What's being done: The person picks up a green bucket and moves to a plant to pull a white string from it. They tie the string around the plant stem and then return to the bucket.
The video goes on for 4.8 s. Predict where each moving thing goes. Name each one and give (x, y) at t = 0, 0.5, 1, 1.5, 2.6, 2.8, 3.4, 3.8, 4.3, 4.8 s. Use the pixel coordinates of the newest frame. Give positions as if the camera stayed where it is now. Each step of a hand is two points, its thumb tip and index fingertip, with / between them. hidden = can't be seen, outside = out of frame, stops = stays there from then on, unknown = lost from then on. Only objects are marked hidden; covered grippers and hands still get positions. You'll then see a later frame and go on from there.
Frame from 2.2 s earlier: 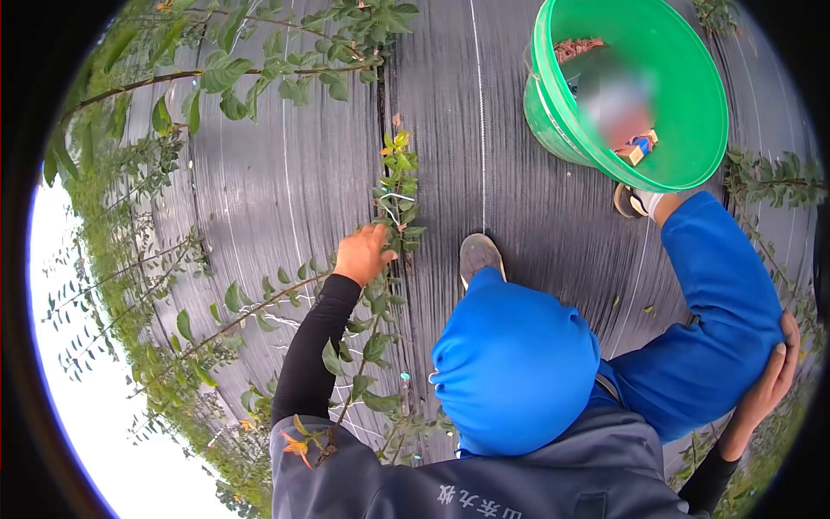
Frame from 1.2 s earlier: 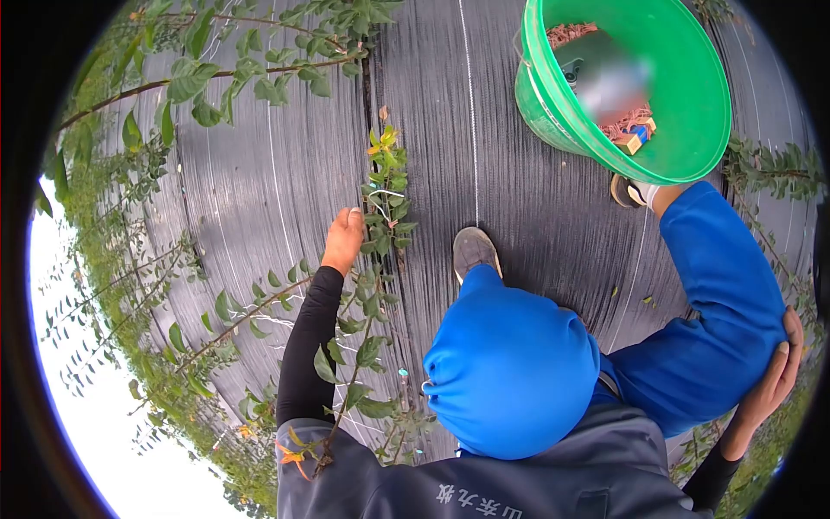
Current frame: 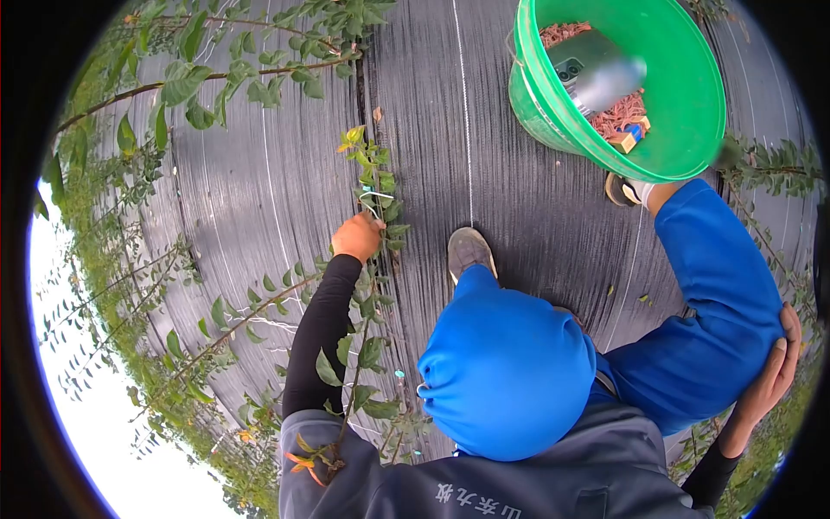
small pale pink grafting clips: hidden (274, 210) hidden hidden hidden (300, 222) (756, 131) hidden hidden hidden
left hand: (379, 222)/(368, 227) (272, 215)/(289, 205) (322, 222)/(324, 222) (349, 263)/(338, 252) (325, 232)/(322, 231) (295, 228)/(302, 225) (775, 167)/(726, 124) (717, 110)/(660, 41) (441, 234)/(434, 220) (391, 245)/(386, 241)

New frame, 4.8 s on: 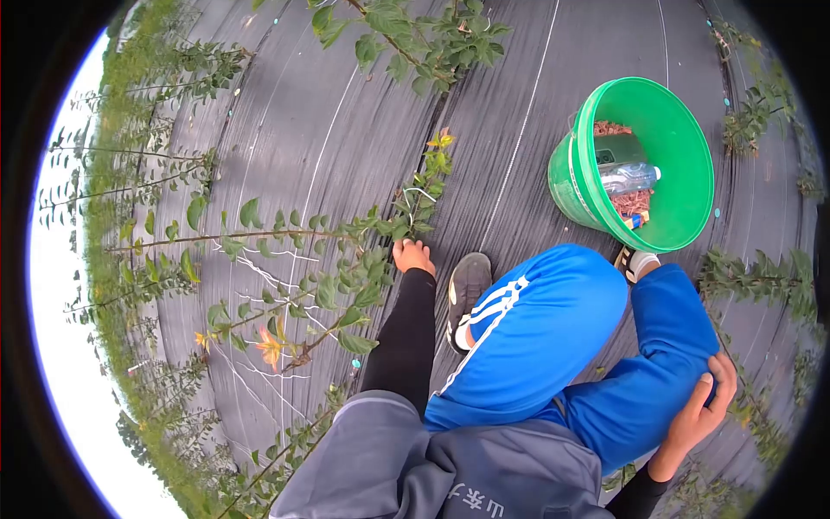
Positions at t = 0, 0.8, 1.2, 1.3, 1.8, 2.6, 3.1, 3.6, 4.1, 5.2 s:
white string: (414, 191) (414, 191) (414, 191) (414, 191) (414, 191) (414, 191) (414, 191) (423, 190) hidden (446, 238)
left hand: (408, 240)/(403, 237) (405, 226)/(408, 225) (402, 221)/(402, 219) (403, 220)/(403, 216) (444, 217)/(444, 215) (445, 186)/(417, 181) (453, 220)/(444, 213) (400, 163)/(401, 166) (438, 185)/(411, 167) (476, 253)/(477, 263)

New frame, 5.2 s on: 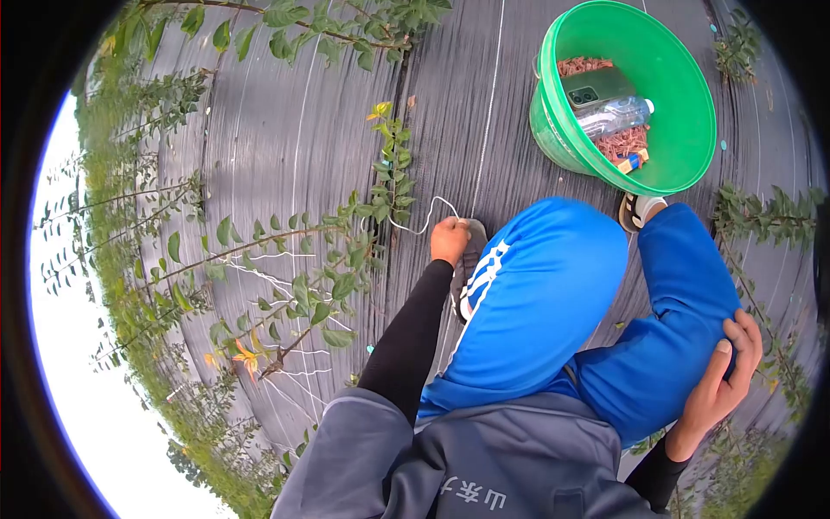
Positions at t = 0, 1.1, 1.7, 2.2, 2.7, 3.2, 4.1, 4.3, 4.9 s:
white string: (431, 210) (417, 305) (429, 303) (416, 324) (405, 331) (403, 321) (404, 314) stops
left hand: (464, 221)/(467, 231) (430, 379)/(442, 390) (383, 246)/(390, 240) (379, 255)/(385, 252) (388, 265)/(394, 267) (380, 265)/(378, 265) (374, 264)/(374, 257) (376, 266)/(377, 255) (381, 255)/(385, 256)
right hand: (728, 344)/(731, 324) (424, 330)/(428, 337) (439, 330)/(436, 337) (423, 356)/(420, 363) (408, 362)/(410, 369) (410, 358)/(413, 368) (453, 345)/(454, 334) (452, 344)/(453, 333) (443, 358)/(446, 349)

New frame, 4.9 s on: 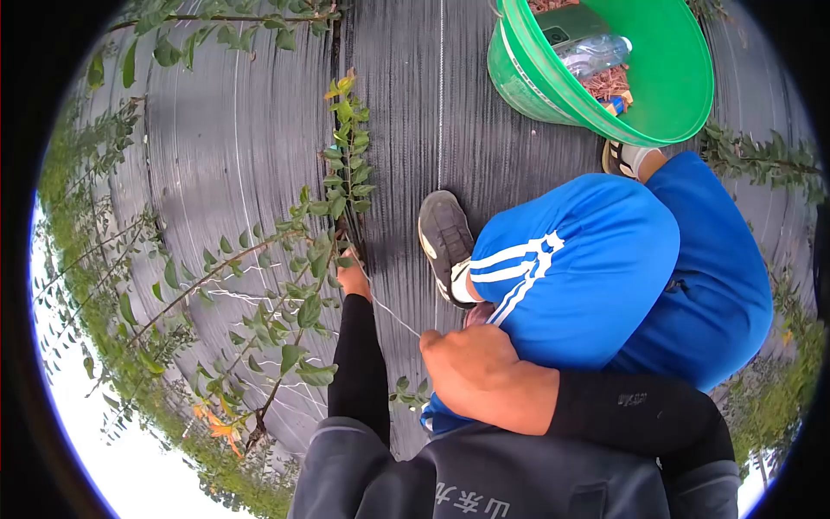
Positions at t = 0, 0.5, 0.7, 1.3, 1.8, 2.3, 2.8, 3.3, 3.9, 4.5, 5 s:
white string: (393, 314) (392, 338) (388, 342) (396, 358) (408, 415) (406, 432) (333, 461) hidden hidden hidden hidden
left hand: (349, 249)/(354, 248) (341, 252)/(347, 249) (330, 260)/(345, 251) (363, 263)/(366, 260) (358, 328)/(364, 324) (288, 377)/(292, 388) (233, 441)/(234, 433) unknown
right hand: (442, 371)/(443, 359) (433, 408)/(433, 400) (428, 420)/(427, 410) (426, 459)/(422, 444) (480, 512)/(482, 503) (548, 495)/(549, 485) (456, 506)/(453, 497) unknown

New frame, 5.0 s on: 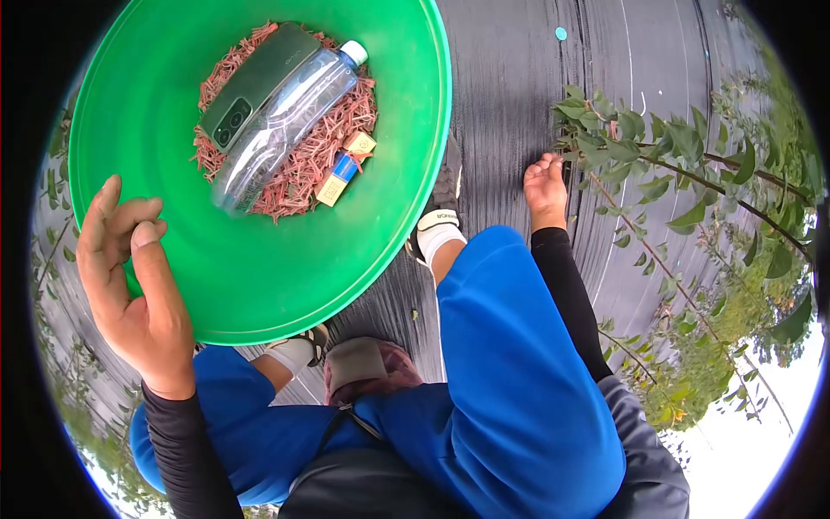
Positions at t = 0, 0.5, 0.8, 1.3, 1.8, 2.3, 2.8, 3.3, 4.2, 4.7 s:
left hand: (137, 229)/(114, 180) (140, 231)/(124, 177) (146, 232)/(130, 173) (153, 227)/(136, 162) (152, 225)/(138, 168) (154, 235)/(138, 171) (154, 236)/(139, 174) stops
right hand: (556, 158)/(554, 155) (556, 128)/(547, 130) (558, 131)/(552, 126) (542, 61)/(535, 68) (633, 180)/(629, 181) (608, 159)/(604, 144) (617, 139)/(611, 123) (615, 140)/(608, 141) (619, 142)/(611, 128) (605, 139)/(601, 135)

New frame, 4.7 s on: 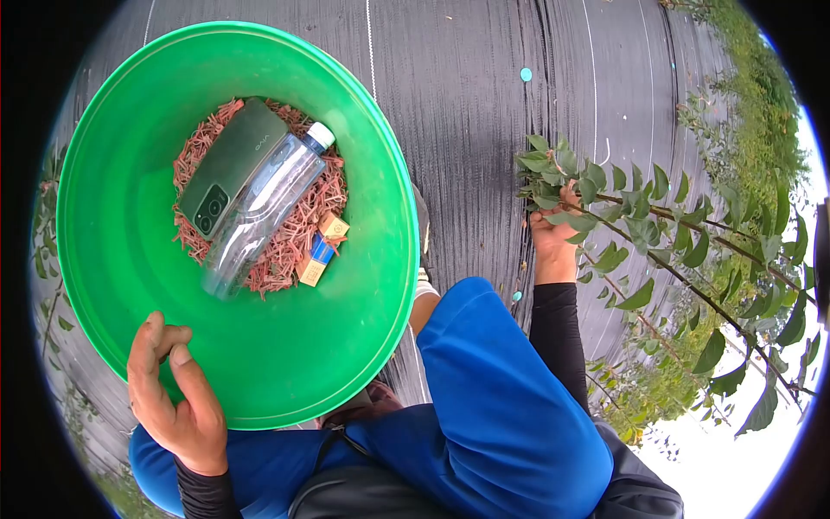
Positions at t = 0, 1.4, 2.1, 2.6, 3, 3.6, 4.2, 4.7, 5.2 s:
right hand: (566, 190)/(562, 185) (570, 197)/(561, 194) (579, 199)/(568, 187) (580, 212)/(584, 200) (568, 201)/(570, 185) (564, 203)/(567, 185) (579, 194)/(570, 187) (576, 200)/(570, 197) (579, 208)/(575, 201)

